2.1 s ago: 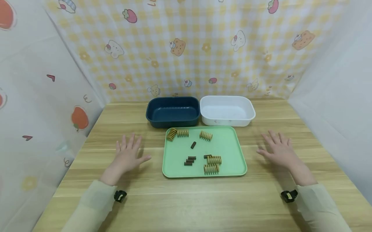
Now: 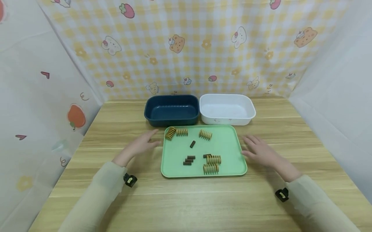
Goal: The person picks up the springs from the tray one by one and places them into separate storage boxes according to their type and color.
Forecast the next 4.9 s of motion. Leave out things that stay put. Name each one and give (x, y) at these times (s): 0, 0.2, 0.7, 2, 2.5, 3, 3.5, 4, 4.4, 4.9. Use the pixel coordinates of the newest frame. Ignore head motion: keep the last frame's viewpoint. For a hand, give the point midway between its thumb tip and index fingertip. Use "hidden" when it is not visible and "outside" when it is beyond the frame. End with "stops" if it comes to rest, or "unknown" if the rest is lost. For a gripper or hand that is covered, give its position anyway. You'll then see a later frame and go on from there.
large yellow spring: (170, 133) (170, 133) (170, 133) (172, 130) (173, 131) (172, 132) (172, 130) (171, 126) (172, 123) (173, 118)
left hand: (157, 135) (160, 132) (168, 129) (169, 129) (171, 131) (171, 132) (171, 130) (170, 127) (170, 124) (171, 119)

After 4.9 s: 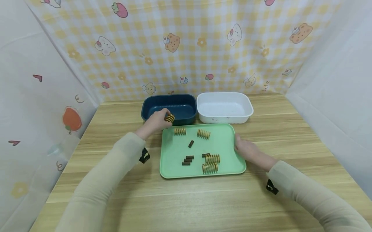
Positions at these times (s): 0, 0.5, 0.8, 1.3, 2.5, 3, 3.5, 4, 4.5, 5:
large yellow spring: (170, 118) (170, 113) (170, 111) (170, 108) (171, 104) (171, 109) (171, 116) stops
left hand: (168, 119) (169, 113) (169, 111) (169, 108) (168, 104) (167, 108) (168, 115) (167, 116) (167, 115) (169, 113)

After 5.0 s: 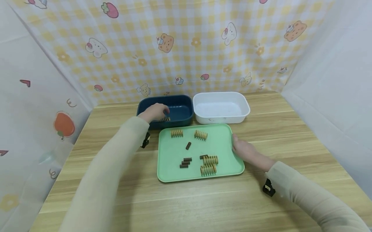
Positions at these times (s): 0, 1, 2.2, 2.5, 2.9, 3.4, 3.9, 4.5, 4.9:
large yellow spring: (177, 133) (177, 133) (178, 135) (178, 135) (178, 135) (178, 132) (175, 123) (170, 113) (167, 111)
left hand: (165, 114) (180, 132) (174, 137) (176, 137) (176, 135) (177, 133) (175, 124) (169, 113) (165, 112)

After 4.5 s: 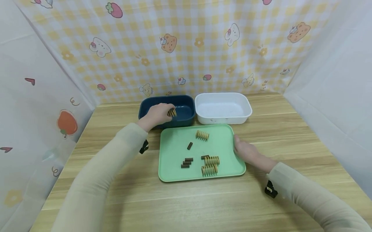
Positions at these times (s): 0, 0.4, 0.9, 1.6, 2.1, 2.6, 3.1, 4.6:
large yellow spring: (172, 113) (169, 111) (167, 114) (162, 116) (157, 118) hidden hidden hidden
left hand: (171, 113) (168, 112) (165, 114) (159, 115) (153, 117) (153, 116) (159, 116) (201, 133)

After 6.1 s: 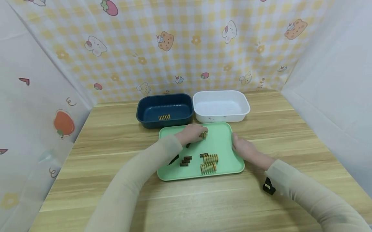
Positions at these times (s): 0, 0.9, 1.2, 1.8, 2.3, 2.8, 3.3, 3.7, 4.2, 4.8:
large yellow spring: (203, 134) (199, 126) (195, 119) (185, 108) (184, 111) (182, 113) (183, 112) (181, 108) (173, 106) (168, 109)
left hand: (203, 137) (201, 127) (197, 120) (187, 109) (184, 112) (182, 114) (182, 113) (180, 110) (170, 107) (166, 111)

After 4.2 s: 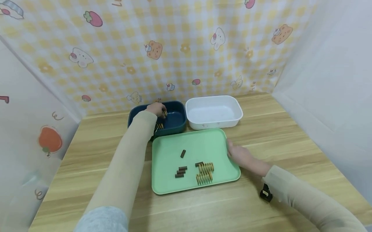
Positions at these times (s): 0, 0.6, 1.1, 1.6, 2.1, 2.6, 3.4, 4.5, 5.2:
large yellow spring: (164, 113) (160, 117) (157, 118) stops
large yellow spring: (206, 168) (206, 168) (206, 168) (206, 168) (206, 168) (208, 167) (208, 169) (207, 163) (198, 147)
small brown spring: (199, 164) (199, 164) (199, 164) (199, 164) (199, 164) (197, 158) (193, 148) (189, 135) (189, 135)
left hand: (162, 115) (158, 119) (157, 114) (170, 120) (200, 164) (207, 168) (210, 169) (208, 164) (200, 148)

